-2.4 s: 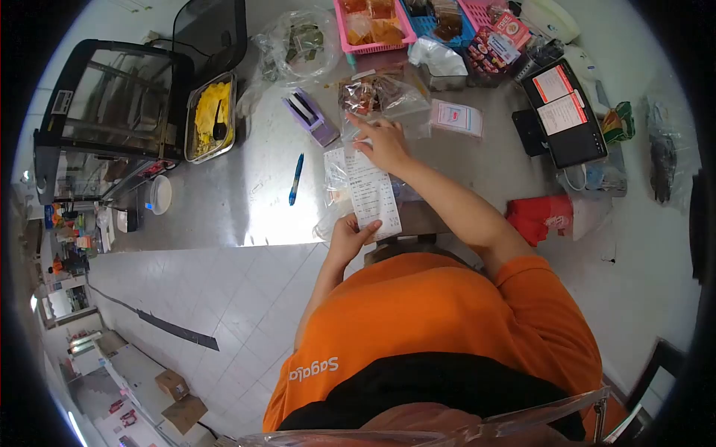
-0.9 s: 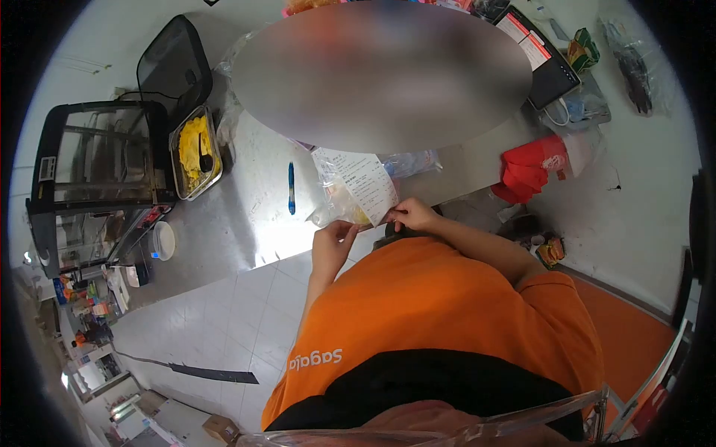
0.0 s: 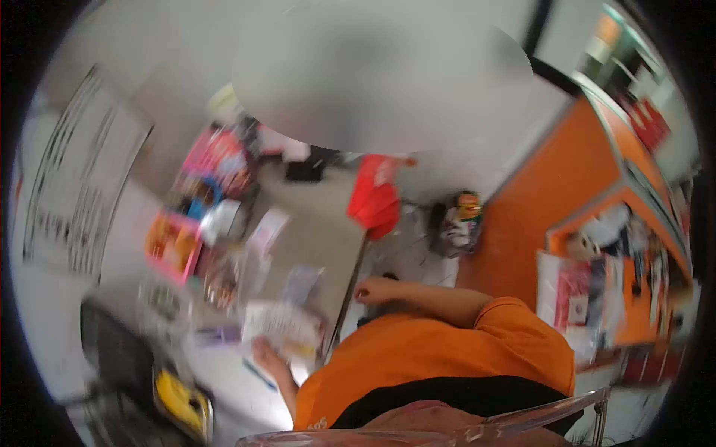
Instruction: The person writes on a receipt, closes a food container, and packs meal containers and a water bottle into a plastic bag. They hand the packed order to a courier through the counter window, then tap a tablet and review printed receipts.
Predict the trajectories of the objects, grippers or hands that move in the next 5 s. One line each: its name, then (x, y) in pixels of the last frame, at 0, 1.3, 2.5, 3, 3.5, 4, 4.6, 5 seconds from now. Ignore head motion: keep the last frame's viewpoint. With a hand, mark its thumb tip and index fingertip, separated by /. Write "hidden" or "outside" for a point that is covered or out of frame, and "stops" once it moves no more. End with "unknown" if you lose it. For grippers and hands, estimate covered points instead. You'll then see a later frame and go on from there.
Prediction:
clear plastic bag of packed food and drink: (289, 318) (564, 78) (616, 91) (619, 94) (613, 75) (613, 75) hidden hidden
white printed order receipt: (282, 325) (579, 63) (623, 91) (629, 96) hidden hidden hidden hidden
left hand: (263, 346)/(254, 339) (553, 3)/outside (605, 84)/(602, 64) (610, 108)/(614, 90) (596, 143)/(600, 134) (483, 387)/(492, 378) (367, 428)/(375, 404) (318, 298)/(330, 268)
right hand: (358, 302)/(357, 298) (611, 134)/(606, 87) (625, 116)/(633, 113) (629, 118)/(641, 110) (638, 111)/(650, 98) (481, 173)/(468, 161) (330, 203)/(317, 192) (305, 173)/(293, 157)

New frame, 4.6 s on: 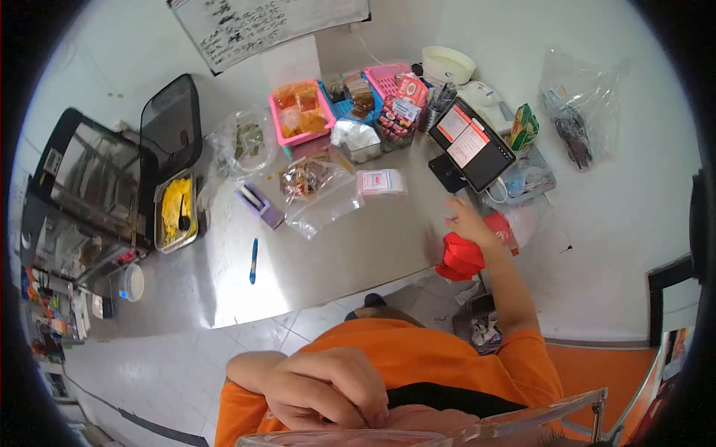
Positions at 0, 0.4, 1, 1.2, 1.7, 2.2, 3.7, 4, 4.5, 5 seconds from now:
left hand: (338, 437)/(364, 428) (431, 329)/(458, 315) (449, 297)/(466, 287) (437, 289)/(455, 271) (447, 257)/(462, 248) (426, 214)/(445, 214) (408, 442)/(436, 431) outside unknown
right hand: (448, 219)/(447, 202) (452, 177)/(456, 156) (416, 227)/(419, 211) (416, 223)/(419, 213) (418, 221)/(419, 213) (449, 176)/(454, 163) (457, 225)/(464, 210) (457, 329)/(469, 317) outside outside

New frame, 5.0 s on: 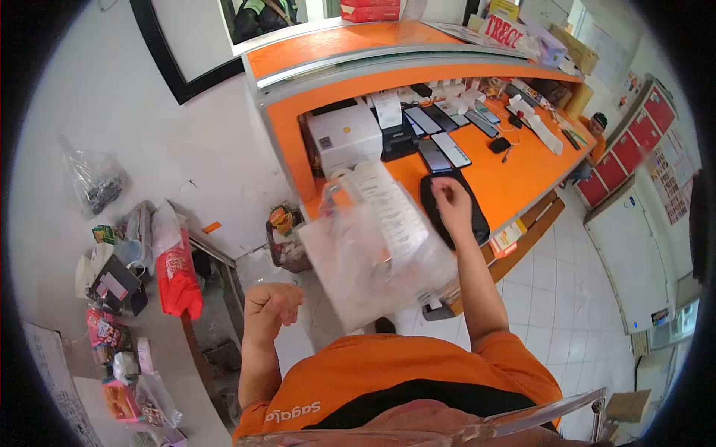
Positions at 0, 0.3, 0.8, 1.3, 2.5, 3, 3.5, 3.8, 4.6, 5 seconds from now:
long printed receipt: (387, 108) (387, 108) (397, 119) (408, 123) (392, 115) (412, 195) (447, 318) (456, 306) (453, 284) (504, 281)
curled printed receipt: hidden hidden hidden hidden hidden hidden hidden (450, 322) (487, 301) (504, 291)
left hand: (276, 299)/(282, 315) (286, 271)/(295, 285) (251, 305)/(260, 311) (331, 338)/(337, 318) (302, 354)/(312, 333) (340, 361)/(360, 318) (382, 302)/(403, 265) (440, 301)/(426, 253) (419, 283)/(397, 241) (490, 265)/(506, 242)
right hand: (435, 190)/(435, 184) (402, 130)/(407, 118) (397, 139)/(403, 138) (412, 151)/(412, 142) (390, 122)/(385, 123) (428, 191)/(425, 159) (473, 324)/(477, 274) (477, 333)/(480, 308) (483, 295)/(481, 284) (501, 264)/(496, 256)

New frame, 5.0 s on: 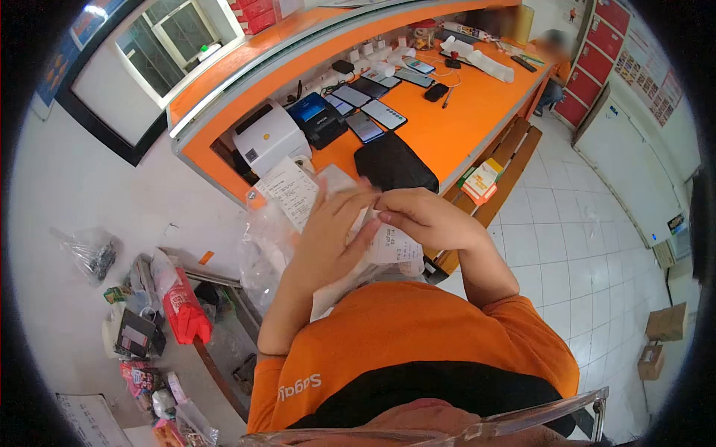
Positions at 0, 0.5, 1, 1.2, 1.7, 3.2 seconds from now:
long printed receipt: (375, 240) (390, 214) (360, 187) (349, 125) (316, 71) (291, 66)
curled printed receipt: (401, 248) (422, 227) (416, 184) (415, 131) (375, 125) (381, 127)
left hand: (372, 225)/(375, 197) (385, 199)/(378, 196) (378, 161)/(365, 157) (327, 128)/(316, 121) (284, 48)/(275, 37) (288, 58)/(273, 55)
right hand: (383, 221)/(381, 214) (390, 188)/(386, 194) (378, 165)/(377, 158) (387, 106)/(390, 111) (360, 97)/(360, 106) (381, 101)/(377, 100)

